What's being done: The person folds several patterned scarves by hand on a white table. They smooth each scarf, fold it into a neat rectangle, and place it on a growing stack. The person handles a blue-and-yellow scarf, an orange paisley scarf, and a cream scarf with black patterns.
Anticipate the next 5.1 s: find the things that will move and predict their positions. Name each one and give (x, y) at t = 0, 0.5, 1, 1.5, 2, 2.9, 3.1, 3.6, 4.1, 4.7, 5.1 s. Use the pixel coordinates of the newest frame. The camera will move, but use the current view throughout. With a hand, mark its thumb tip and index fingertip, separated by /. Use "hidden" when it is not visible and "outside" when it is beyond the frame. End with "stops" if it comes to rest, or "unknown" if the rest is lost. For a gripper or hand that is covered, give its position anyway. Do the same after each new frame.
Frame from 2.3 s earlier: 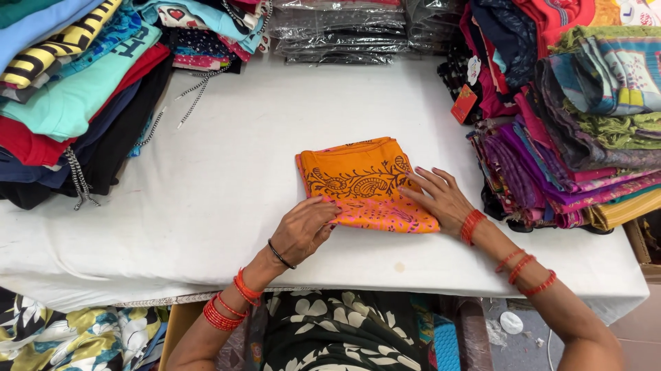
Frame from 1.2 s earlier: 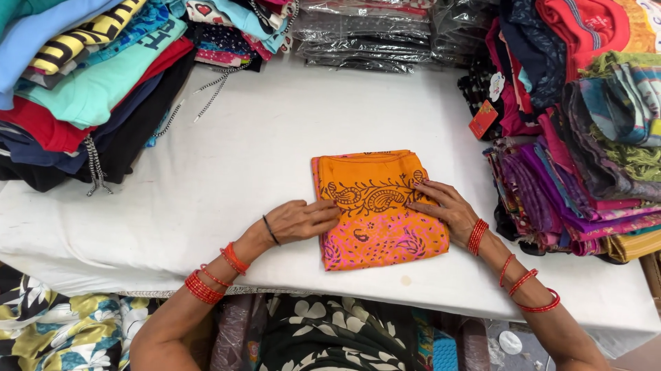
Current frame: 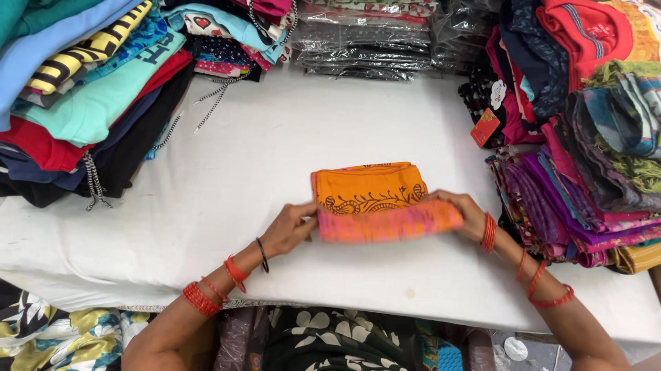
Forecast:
orange paisley scarf: (377, 204) (371, 184) (368, 183) (367, 179) (367, 179) (368, 182) (363, 183) (392, 170) (453, 163) outside outside
left hand: (319, 223)/(332, 215) (322, 202)/(316, 185) (320, 201)/(308, 175) (361, 192)/(363, 164) (348, 198)/(345, 168) (330, 190)/(313, 169) (326, 185)/(309, 161) (391, 149)/(411, 99) (459, 128)/(545, 108) (647, 87)/outside (639, 111)/(649, 74)
right hand: (428, 217)/(419, 203) (421, 187)/(417, 179) (414, 195)/(426, 167) (378, 185)/(383, 152) (382, 187)/(392, 153) (394, 179)/(419, 173) (392, 180)/(415, 175) (398, 188)/(414, 139) (429, 213)/(418, 158) outside outside

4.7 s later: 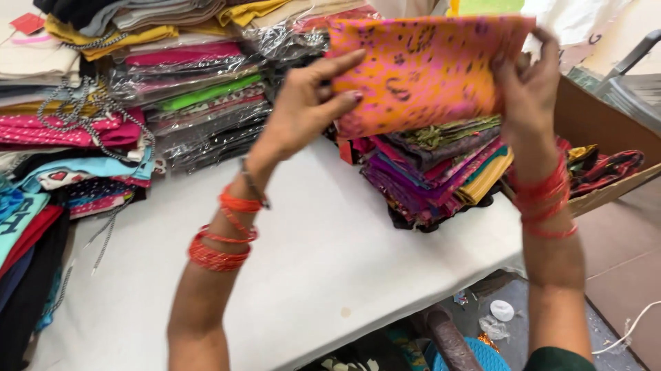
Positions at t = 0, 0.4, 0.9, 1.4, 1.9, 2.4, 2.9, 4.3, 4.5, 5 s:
orange paisley scarf: (429, 74) (443, 80) (434, 98) stops
cream scarf with black leaf pattern: hidden hidden hidden (524, 113) (524, 113) (524, 113) (524, 113) (644, 79) (630, 105) (415, 240)
left hand: (357, 99)/(364, 55) (406, 102)/(400, 77) (413, 80)/(401, 82) (443, 113)/(424, 84) (441, 116)/(416, 90) (425, 98)/(411, 62) (350, 190)/(341, 174) (369, 217)/(364, 194) (369, 214)/(363, 195) (356, 214)/(350, 202)
right hand: (499, 57)/(523, 28) (479, 49)/(500, 9) (467, 50)/(471, 31) (433, 83)/(435, 59) (430, 87)/(436, 62) (453, 64)/(459, 39) (555, 136)/(558, 127) (659, 89)/(655, 82) outside (447, 192)/(428, 196)

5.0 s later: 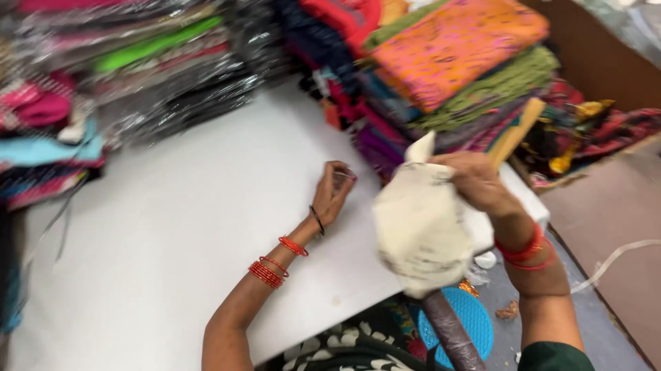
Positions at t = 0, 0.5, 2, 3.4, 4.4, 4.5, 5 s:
cream scarf with black leaf pattern: (423, 222) (270, 199) (259, 196) (222, 161) (253, 236) (252, 242) (260, 237)
left hand: (353, 181)/(345, 167) (209, 203)/(202, 187) (272, 223)/(262, 197) (39, 167)/(27, 155) (152, 353)/(158, 332) (153, 361)/(157, 337) (146, 239)/(139, 226)
right hand: (461, 165)/(438, 167) (309, 169)/(304, 161) (279, 199)/(280, 196) (326, 59)/(326, 52) (385, 206)/(379, 194) (382, 213)/(377, 195) (308, 155)/(298, 141)

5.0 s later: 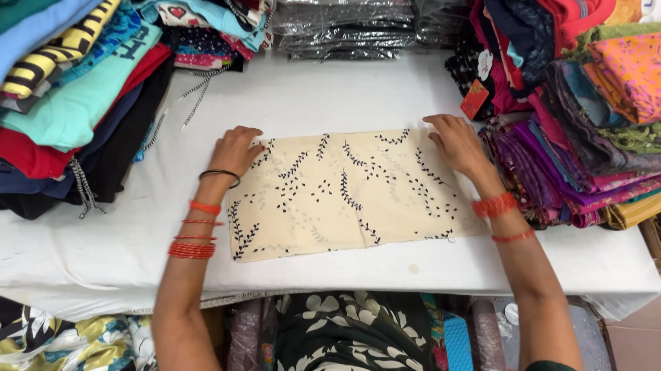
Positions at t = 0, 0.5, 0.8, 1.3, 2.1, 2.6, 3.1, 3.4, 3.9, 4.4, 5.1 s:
cream scarf with black leaf pattern: (349, 193) (353, 196) (353, 179) (354, 169) stops
left hand: (260, 147)/(258, 134) (261, 144)/(259, 141) (265, 126)/(263, 126) (319, 140)/(316, 124) (304, 145)/(278, 116) (336, 212)/(318, 170) (289, 196)/(256, 167) (342, 156)/(339, 130) (275, 137)/(264, 115) (333, 156)/(316, 124) (267, 200)/(252, 171)
right hand: (431, 137)/(428, 121) (432, 133)/(439, 128) (441, 119)/(448, 114) (392, 140)/(397, 113) (418, 137)/(434, 110) (383, 194)/(386, 161) (431, 182)/(447, 149) (349, 166)/(353, 137) (427, 121)/(442, 97) (381, 150)/(393, 120) (445, 167)/(460, 140)

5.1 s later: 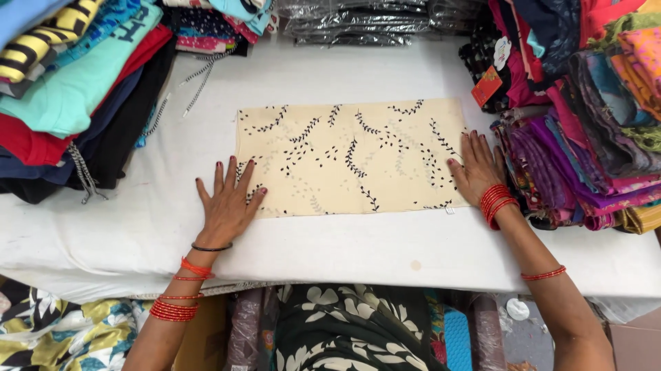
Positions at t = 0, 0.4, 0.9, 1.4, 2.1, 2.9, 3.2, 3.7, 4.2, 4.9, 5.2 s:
cream scarf with black leaf pattern: (353, 159) (353, 159) (356, 161) (355, 157) (357, 158) (354, 170) (352, 172) (351, 170) (349, 163) (324, 146) (324, 136)
left hand: (264, 189)/(250, 159) (270, 117)/(265, 99) (264, 109)/(266, 98) (255, 106)/(254, 103) (247, 109)/(238, 108) (356, 96)/(352, 78) (357, 100)/(351, 90) (356, 107)/(354, 99) (353, 86)/(354, 83) (317, 57)/(318, 56) (312, 45)/(310, 42)
right hand: (449, 160)/(467, 132) (442, 124)/(450, 97) (443, 105)/(446, 91) (444, 105)/(450, 95) (454, 101)/(460, 97) (371, 106)/(371, 105) (366, 108)/(364, 109) (372, 101)/(359, 104) (380, 105)/(378, 81) (366, 166)/(367, 129) (364, 158)/(365, 139)

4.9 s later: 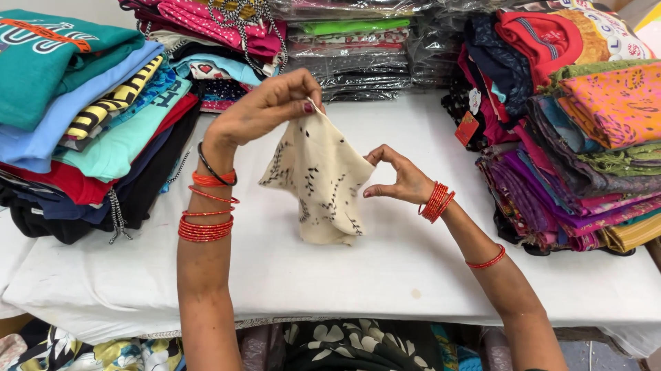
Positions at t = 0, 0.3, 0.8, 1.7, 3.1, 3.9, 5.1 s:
cream scarf with black leaf pattern: (322, 175) (322, 167) (306, 174) (314, 163) (368, 124) (365, 183) (368, 191)
left hand: (316, 109)/(318, 109) (312, 101)/(310, 100) (319, 119)/(320, 119) (274, 103)/(274, 101) (308, 129)/(309, 128) (313, 237)/(319, 231) (372, 178)/(362, 151)
right hand: (365, 198)/(364, 167) (363, 191)/(363, 175) (342, 183)/(345, 152) (389, 164)/(399, 151) (433, 141)/(442, 135) (435, 239)/(425, 227) (399, 160)/(413, 133)

